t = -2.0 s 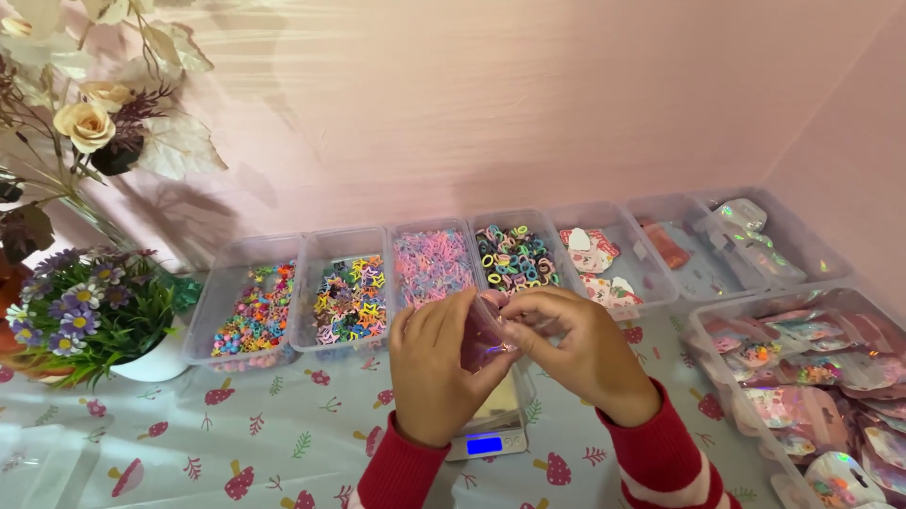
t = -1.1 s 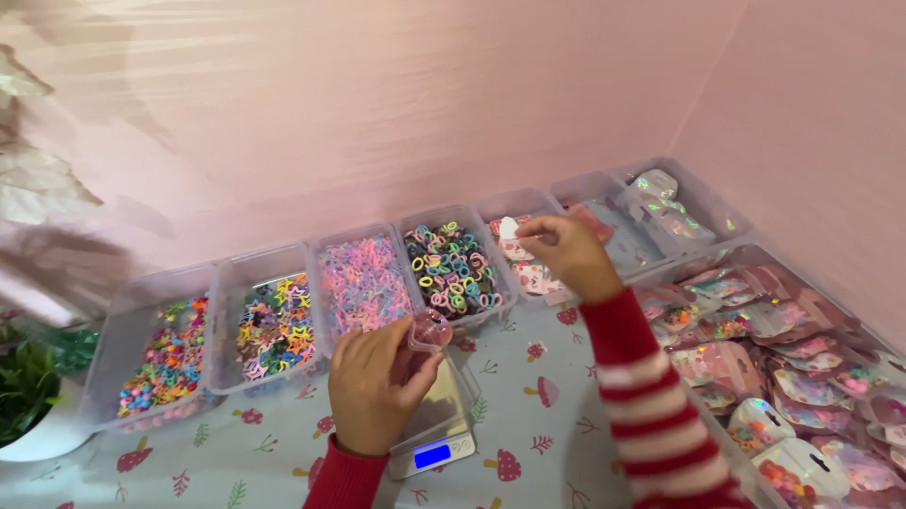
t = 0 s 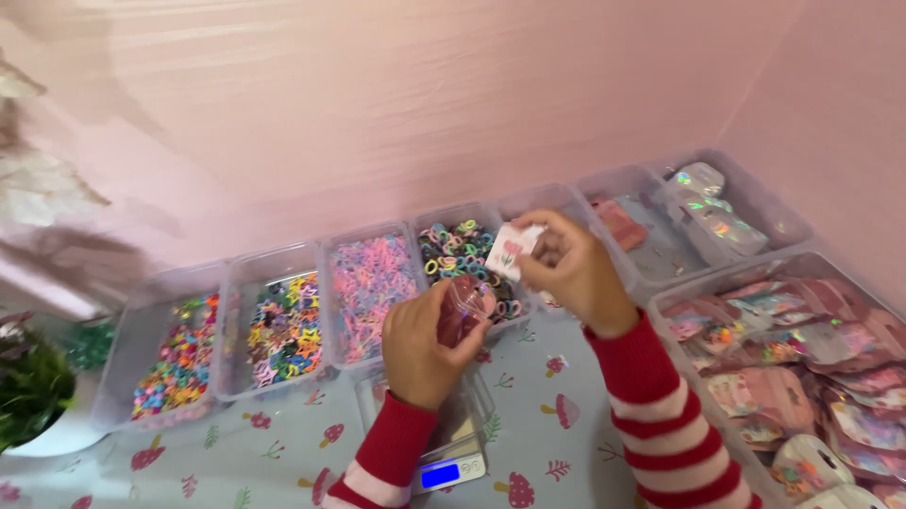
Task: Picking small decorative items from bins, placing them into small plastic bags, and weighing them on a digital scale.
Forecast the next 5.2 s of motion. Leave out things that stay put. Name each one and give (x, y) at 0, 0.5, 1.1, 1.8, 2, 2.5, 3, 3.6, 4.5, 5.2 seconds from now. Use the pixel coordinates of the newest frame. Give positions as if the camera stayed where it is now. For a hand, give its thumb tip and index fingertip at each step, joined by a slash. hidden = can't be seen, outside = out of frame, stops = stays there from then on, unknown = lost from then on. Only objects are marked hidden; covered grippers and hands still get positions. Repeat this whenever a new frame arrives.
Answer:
pink holographic pouch: (463, 311) (433, 331) (436, 332) (433, 341) (438, 334) (454, 331) (451, 343) (352, 355) (254, 413) (243, 412)
small pink and white printed card: (512, 250) (448, 303) hidden hidden hidden (444, 341) hidden hidden (252, 434) (244, 434)
left hand: (486, 325)/(448, 282) (465, 336)/(416, 292) (463, 335)/(426, 295) (458, 337)/(428, 298) (464, 339)/(428, 295) (475, 359)/(427, 284) (486, 363)/(444, 296) (388, 365)/(327, 323) (291, 414)/(226, 386) (275, 408)/(214, 389)
right hand: (523, 266)/(517, 224) (465, 297)/(470, 295) (444, 336)/(429, 337) (446, 354)/(449, 351) (460, 340)/(453, 351) (479, 333)/(461, 314) (467, 341)/(445, 330) (447, 317)/(432, 319) (302, 313)/(306, 310) (288, 324)/(297, 321)

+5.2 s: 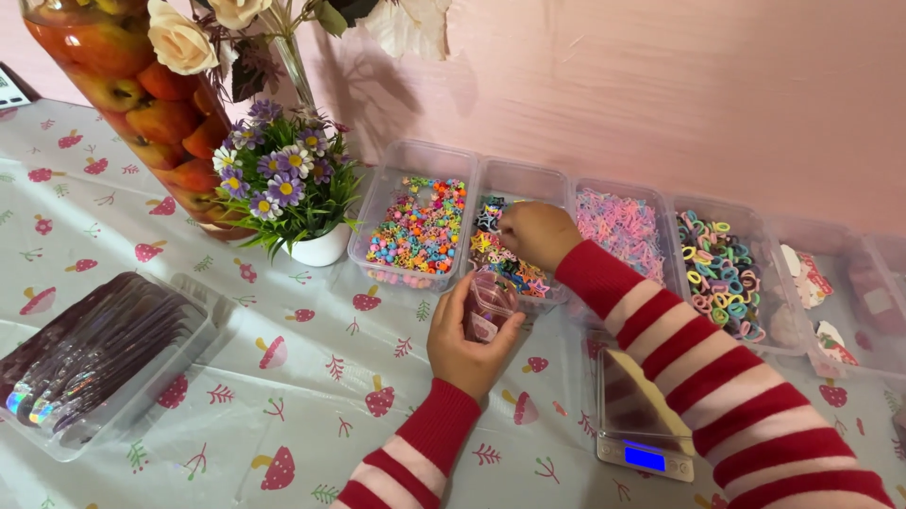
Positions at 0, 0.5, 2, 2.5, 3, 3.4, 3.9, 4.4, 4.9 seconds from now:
pink holographic pouch: (488, 307) (491, 307) (522, 332) (509, 326) (511, 321) (512, 315) (507, 323) stops
small pink and white printed card: (483, 327) (483, 326) hidden (496, 341) (497, 338) hidden hidden hidden hidden
brown star hair clip: hidden (509, 230) (524, 319) hidden hidden hidden hidden hidden hidden
white star hair clip: hidden hidden hidden hidden hidden (530, 301) (504, 333) (494, 339) (494, 335)
left hand: (521, 318)/(469, 273) (522, 318)/(470, 273) (554, 342)/(524, 294) (530, 331)/(508, 302) (533, 331)/(506, 296) (539, 330)/(501, 283) (543, 332)/(506, 287) (527, 329)/(501, 295) (528, 327)/(499, 292)
right hand: (503, 241)/(509, 243) (509, 244)/(507, 233) (540, 329)/(533, 318) (569, 274)/(565, 264) (508, 245)/(515, 251) (546, 302)/(545, 301) (518, 316)/(527, 320) (481, 246)/(480, 236) (507, 224)/(503, 242)

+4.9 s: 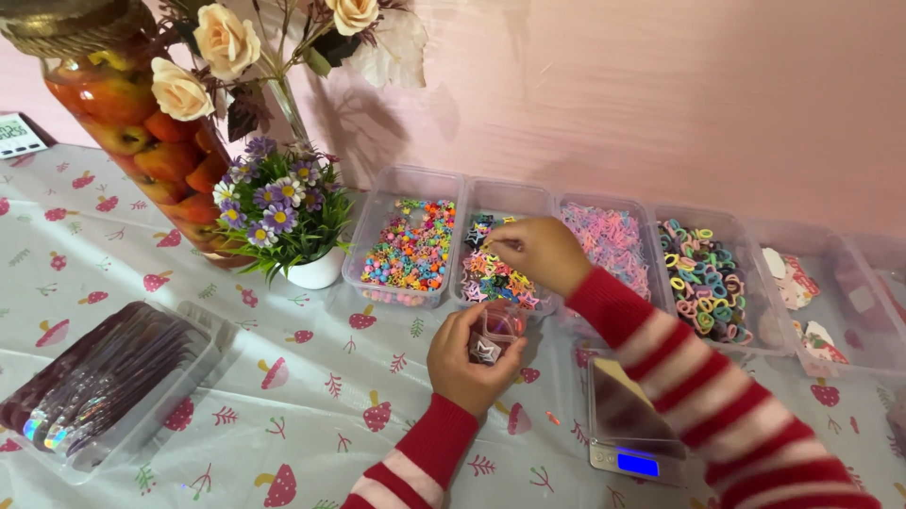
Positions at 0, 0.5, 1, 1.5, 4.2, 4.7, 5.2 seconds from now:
pink holographic pouch: (495, 334) (506, 343) (505, 346) (564, 385) outside stops
pink holographic pouch: hidden hidden hidden hidden hidden (869, 284) (785, 273)
white star hair clip: (486, 349) (495, 356) hidden hidden outside stops
yellow star hair clip: (488, 249) (516, 324) (503, 355) hidden outside stops
left hand: (518, 340)/(488, 308) (538, 355)/(506, 312) (543, 353)/(510, 311) (610, 422)/(586, 377) unknown
right hand: (494, 242)/(492, 259) (530, 330)/(518, 314) (527, 335)/(503, 329) (592, 396)/(584, 388) (865, 312)/(878, 303) (896, 298)/(895, 298) (787, 298)/(795, 291)

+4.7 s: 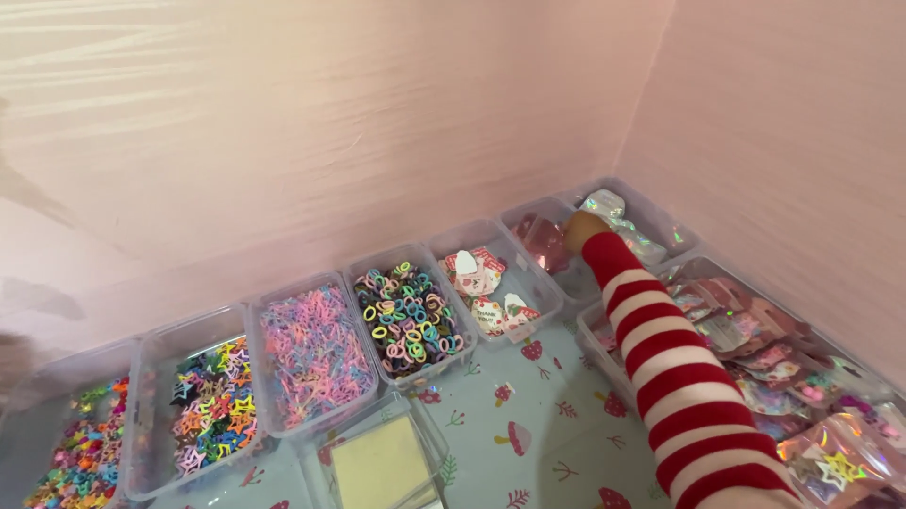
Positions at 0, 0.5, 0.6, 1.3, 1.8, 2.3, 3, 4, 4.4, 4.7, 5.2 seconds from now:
pink holographic pouch: (544, 240) (422, 299) (363, 432) outside outside outside outside (391, 435) (398, 374) (400, 367) (399, 359)
right hand: (560, 243)/(563, 241) (432, 319)/(440, 307) (385, 440)/(383, 416) outside outside outside outside (494, 302)/(486, 293) (501, 318)/(496, 303) (481, 284)/(476, 277) (487, 308)/(479, 285)

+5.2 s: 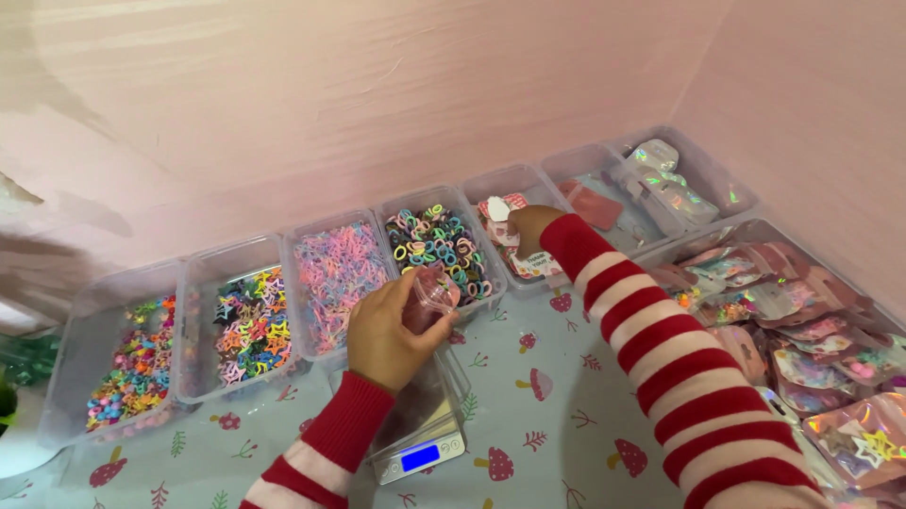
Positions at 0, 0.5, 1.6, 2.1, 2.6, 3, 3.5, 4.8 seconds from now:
pink holographic pouch: (430, 298) (429, 301) (395, 345) (357, 388) (257, 440) (260, 437) (258, 437) (266, 447)
small pink and white printed card: hidden (500, 226) (399, 323) (346, 373) (296, 421) (257, 457) (253, 460) hidden
pink star hair clip: hidden hidden hidden hidden hidden hidden (237, 323) (266, 431)
left hand: (455, 319)/(421, 272) (454, 323)/(420, 275) (426, 348)/(377, 307) (385, 396)/(341, 351) (292, 437)/(232, 405) (288, 441)/(237, 399) (286, 440)/(234, 403) (301, 438)/(250, 408)
right hand: (519, 258)/(512, 235) (502, 250)/(499, 220) (405, 318)/(420, 306) (371, 407)/(357, 397) (284, 358)/(280, 358) (277, 320)/(277, 323) (241, 319)/(258, 331) (279, 431)/(279, 432)

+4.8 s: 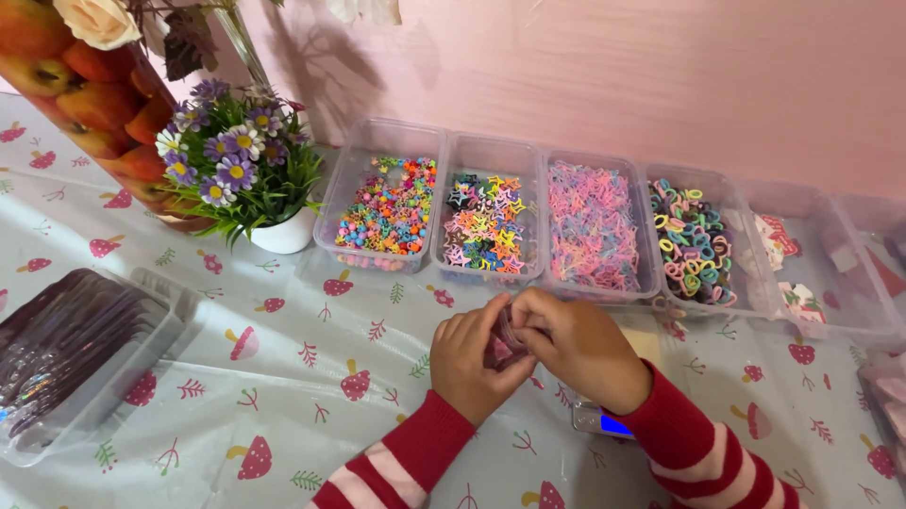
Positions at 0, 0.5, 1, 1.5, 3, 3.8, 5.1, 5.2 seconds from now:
yellow star hair clip: hidden hidden (484, 211) (496, 322) (486, 344) stops
orange star hair clip: hidden hidden hidden hidden (479, 216) (500, 314) (492, 337) (496, 340)
left hand: (536, 348)/(505, 298) (543, 357)/(518, 310) (537, 350)/(505, 302) (528, 339)/(489, 290) (527, 343)/(495, 299) (526, 340)/(492, 293) (532, 343)/(498, 291) (533, 343)/(500, 294)
right hand: (521, 332)/(526, 333) (510, 216)/(515, 231) (496, 206)/(507, 225) (508, 319)/(508, 328) (476, 222)/(475, 223) (512, 303)/(504, 306) (517, 320)/(509, 329) (509, 324)/(502, 332)

